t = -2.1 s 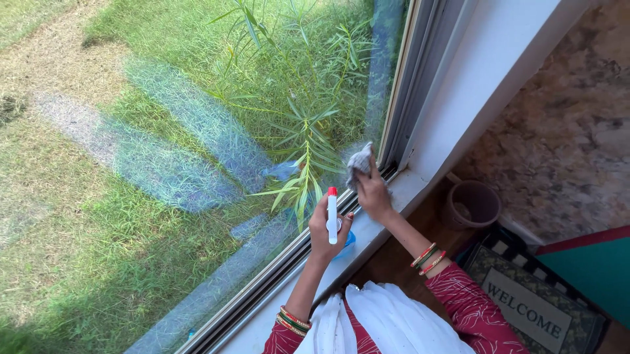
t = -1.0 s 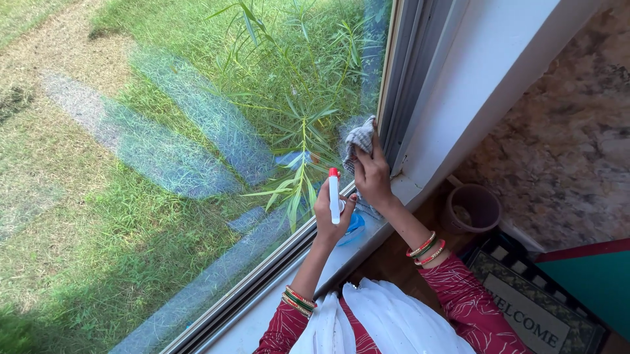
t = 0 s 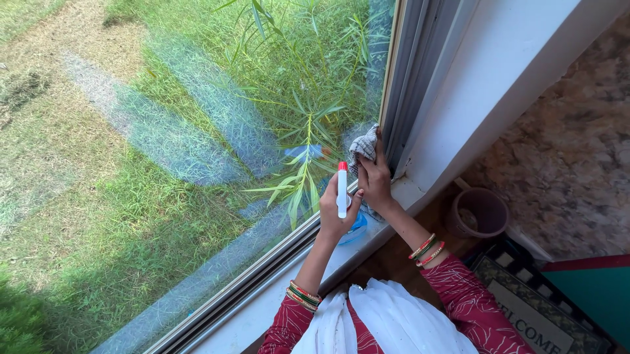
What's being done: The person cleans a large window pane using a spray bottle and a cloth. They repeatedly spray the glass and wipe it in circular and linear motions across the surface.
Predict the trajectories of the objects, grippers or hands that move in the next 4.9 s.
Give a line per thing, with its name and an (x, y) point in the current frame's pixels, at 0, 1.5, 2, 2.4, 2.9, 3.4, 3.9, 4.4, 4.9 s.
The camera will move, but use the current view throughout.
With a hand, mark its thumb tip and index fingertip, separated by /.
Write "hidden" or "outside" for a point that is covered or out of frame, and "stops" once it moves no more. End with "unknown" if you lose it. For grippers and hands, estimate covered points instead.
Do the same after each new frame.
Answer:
spray bottle with blue liquid and red nozzle: (345, 203) (336, 202) (327, 210) (325, 211) (322, 216) (304, 230) (280, 252) (247, 273) (226, 296)
grey checked cloth: (363, 149) (366, 137) (347, 144) (347, 149) (346, 149) (332, 169) (312, 191) (280, 207) (264, 214)
left hand: (361, 192)/(342, 168) (353, 191)/(332, 169) (344, 198)/(322, 174) (341, 199)/(320, 176) (340, 204)/(318, 179) (320, 215)/(300, 194) (295, 238)/(274, 214) (266, 258)/(242, 233) (245, 281)/(223, 255)
right hand: (361, 160)/(355, 147) (360, 150)/(361, 127) (346, 161)/(341, 142) (344, 164)/(340, 146) (342, 164)/(339, 142) (330, 181)/(323, 161) (306, 202)/(300, 182) (271, 224)/(261, 208) (261, 229)/(254, 208)

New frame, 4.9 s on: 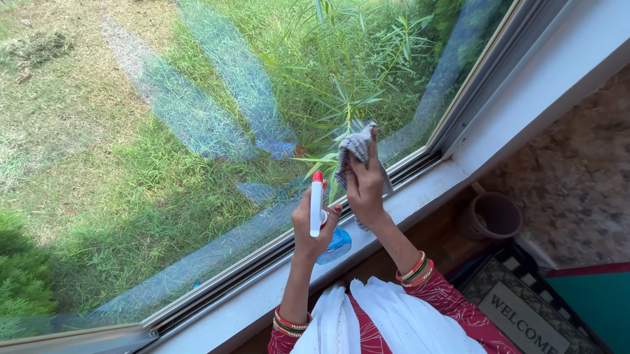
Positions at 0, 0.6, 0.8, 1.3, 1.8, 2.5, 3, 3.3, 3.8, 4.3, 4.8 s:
spray bottle with blue liquid and red nozzle: (321, 217) (295, 231) (290, 234) (282, 241) (276, 253) (246, 268) (214, 285) (206, 287) (193, 297) (177, 305) (154, 317)
grey checked cloth: (356, 153) (334, 167) (325, 180) (323, 173) (313, 187) (286, 194) (271, 206) (249, 224) (233, 225) (211, 246) (201, 250)
left hand: (341, 205)/(321, 182) (310, 218)/(295, 194) (307, 223)/(290, 197) (299, 224)/(282, 206) (290, 233)/(272, 216) (261, 247)/(244, 228) (230, 266)/(214, 244) (223, 268)/(208, 247) (208, 278)/(195, 255) (193, 285)/(178, 262) (172, 298)/(158, 274)
right hand: (351, 167)/(348, 147) (330, 183)/(327, 162) (320, 195)/(313, 176) (317, 188)/(307, 168) (306, 201)/(298, 181) (276, 209)/(269, 188) (261, 216)/(257, 195) (241, 238)/(232, 220) (229, 240)/(218, 221) (202, 267)/(194, 243) (198, 262)/(186, 240)

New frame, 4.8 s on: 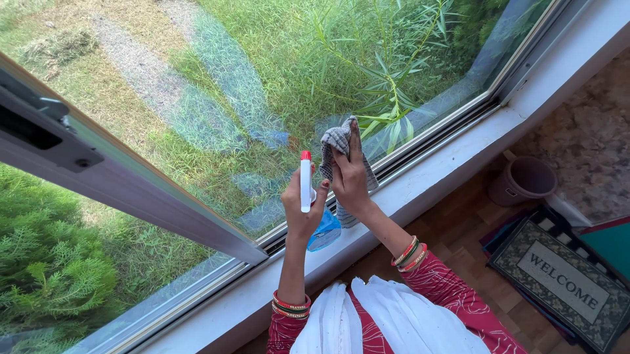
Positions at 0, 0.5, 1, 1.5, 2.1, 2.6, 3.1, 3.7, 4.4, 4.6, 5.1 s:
spray bottle with blue liquid and red nozzle: (311, 200) (295, 213) (290, 224) (287, 241) (279, 249) (261, 260) (253, 260) (258, 246) (263, 240) (267, 235) (284, 225)
grey checked cloth: (341, 148) (320, 153) (333, 150) (322, 173) (304, 181) (278, 189) (267, 188) (290, 177) (296, 172) (298, 178) (314, 156)
left hand: (328, 181)/(311, 165) (311, 196)/(294, 177) (303, 203)/(287, 190) (295, 220)/(278, 205) (288, 227)/(269, 210) (271, 238)/(249, 225) (264, 239)/(245, 224) (273, 228)/(254, 212) (279, 224)/(263, 206) (283, 219)/(268, 202) (298, 207)/(282, 192)
right hand: (335, 162)/(330, 138) (312, 170)/(305, 150) (330, 161)/(323, 143) (317, 183)/(301, 165) (299, 193)/(285, 185) (265, 209)/(263, 207) (261, 205)/(250, 196) (289, 191)/(275, 175) (294, 186)/(285, 164) (296, 190)/(283, 178) (310, 171)/(299, 156)

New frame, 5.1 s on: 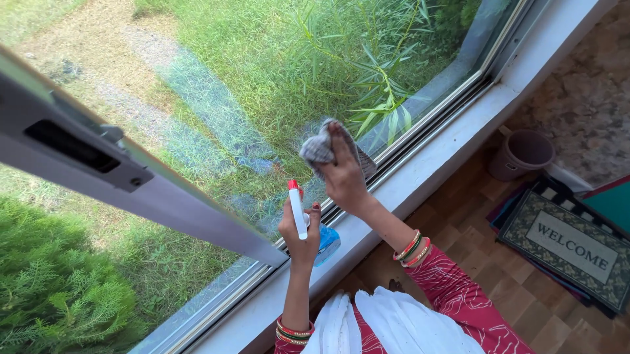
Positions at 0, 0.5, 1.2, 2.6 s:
spray bottle with blue liquid and red nozzle: (306, 222) (324, 208) (355, 184) (377, 150)
grey checked cloth: (327, 151) (373, 120) (397, 104) (422, 79)
left hand: (317, 203)/(300, 190) (333, 187)/(316, 175) (362, 163)/(344, 153) (391, 136)/(379, 120)
right hand: (324, 167)/(312, 153) (371, 128)/(362, 109) (395, 115)/(388, 96) (419, 86)/(416, 68)

